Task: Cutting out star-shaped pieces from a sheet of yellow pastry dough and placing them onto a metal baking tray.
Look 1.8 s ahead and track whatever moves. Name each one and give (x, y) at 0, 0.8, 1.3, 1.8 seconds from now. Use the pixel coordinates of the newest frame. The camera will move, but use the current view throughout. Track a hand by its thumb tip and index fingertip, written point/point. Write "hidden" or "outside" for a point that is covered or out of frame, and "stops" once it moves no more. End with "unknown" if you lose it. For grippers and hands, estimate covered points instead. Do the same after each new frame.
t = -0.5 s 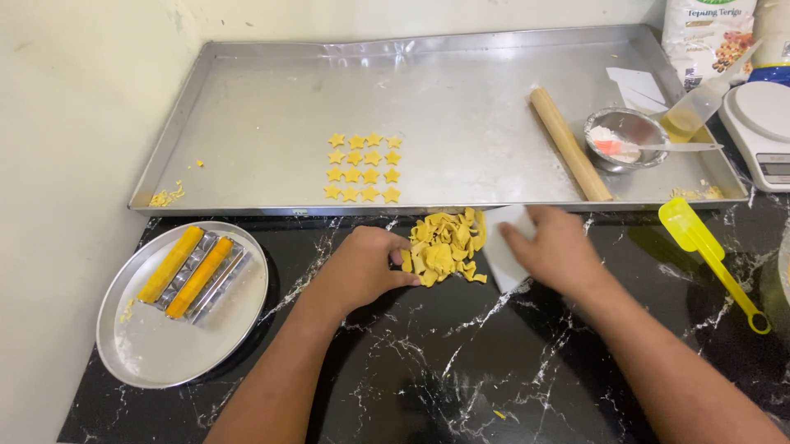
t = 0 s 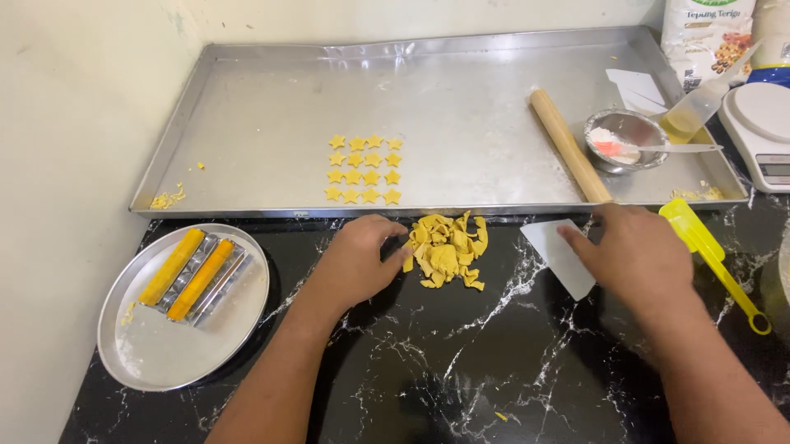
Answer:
pile of yellow dough scraps: (447, 250) (413, 251) (393, 244) (396, 241)
left hand: (410, 256)/(404, 232) (386, 220)/(386, 222) (377, 226)/(376, 230) (369, 224)/(369, 230)
right hand: (559, 237)/(593, 233) (397, 280)/(412, 221) (382, 255)/(392, 235) (392, 262)/(387, 238)

